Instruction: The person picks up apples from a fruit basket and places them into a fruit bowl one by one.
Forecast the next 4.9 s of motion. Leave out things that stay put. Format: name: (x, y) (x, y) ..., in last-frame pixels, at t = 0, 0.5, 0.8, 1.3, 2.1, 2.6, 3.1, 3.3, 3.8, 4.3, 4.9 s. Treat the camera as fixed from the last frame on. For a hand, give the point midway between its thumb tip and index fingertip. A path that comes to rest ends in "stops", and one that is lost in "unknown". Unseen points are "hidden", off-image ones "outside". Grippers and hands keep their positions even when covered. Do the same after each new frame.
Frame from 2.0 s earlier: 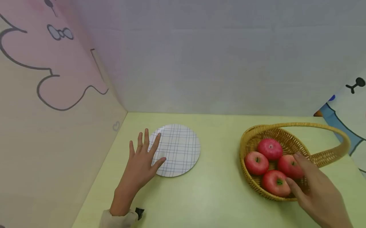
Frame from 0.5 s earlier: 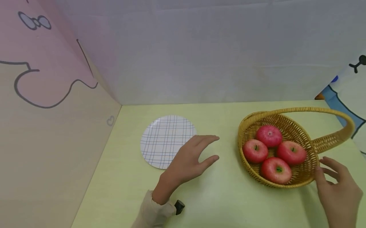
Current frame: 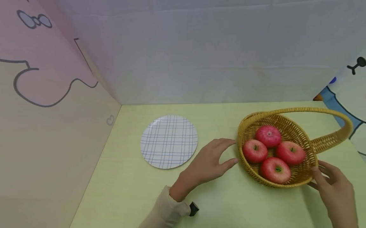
small red apple: (255, 151) (255, 151) (255, 151) (262, 149) (262, 149) (263, 150) (263, 150) (263, 150) (263, 151) (264, 152) (265, 156)
left hand: (237, 151) (252, 151) (258, 150) (261, 148) (257, 146) (260, 151) (260, 151) (260, 150) (257, 148) (259, 153) (266, 156)

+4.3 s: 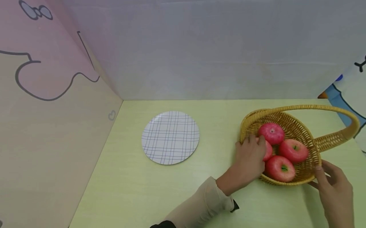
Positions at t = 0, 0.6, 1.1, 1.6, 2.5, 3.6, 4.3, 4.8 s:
small red apple: (266, 150) (267, 154) (264, 159) (250, 159) (220, 139) (185, 121) (173, 118) (168, 118)
left hand: (261, 151) (269, 154) (267, 160) (255, 159) (223, 139) (186, 118) (173, 115) (168, 115)

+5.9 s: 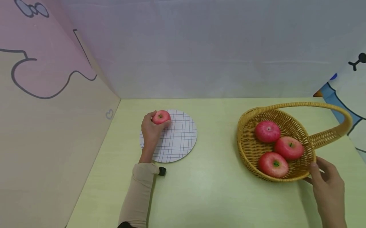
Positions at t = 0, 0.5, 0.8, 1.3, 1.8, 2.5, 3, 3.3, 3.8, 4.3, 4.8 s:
left hand: (161, 116) (161, 116) (160, 116) (157, 113) (161, 112) (180, 119) (194, 129) (202, 134) (215, 140) (236, 148) (258, 147)

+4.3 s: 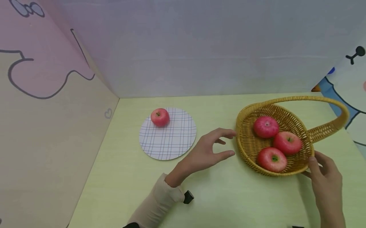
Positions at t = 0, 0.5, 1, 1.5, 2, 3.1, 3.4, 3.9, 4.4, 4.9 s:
deep pink-red apple: (266, 127) (266, 127) (266, 127) (266, 127) (268, 127) (268, 127) (269, 127) (268, 126) (272, 124) (276, 130)
left hand: (235, 145) (256, 143) (266, 132) (271, 127) (269, 124) (270, 124) (270, 126) (270, 124) (273, 122) (279, 129)

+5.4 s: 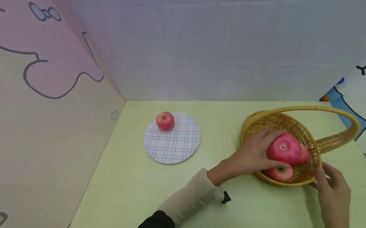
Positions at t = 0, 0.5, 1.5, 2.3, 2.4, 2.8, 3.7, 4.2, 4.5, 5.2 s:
deep pink-red apple: (284, 149) (279, 159) (241, 146) (206, 126) (200, 125) (192, 122) (187, 125) stops
left hand: (286, 149) (282, 162) (244, 149) (208, 125) (202, 123) (193, 120) (185, 123) (185, 124) (184, 123) (194, 121)

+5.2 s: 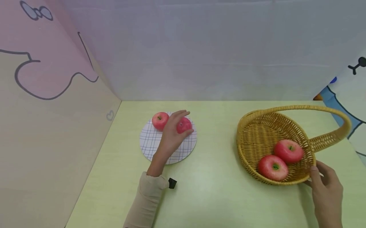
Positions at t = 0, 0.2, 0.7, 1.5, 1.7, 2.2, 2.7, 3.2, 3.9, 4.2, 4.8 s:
left hand: (190, 121) (197, 126) (216, 145) (254, 165) (262, 165) (272, 166) (273, 166) (274, 168) (278, 170) (279, 170) (274, 165)

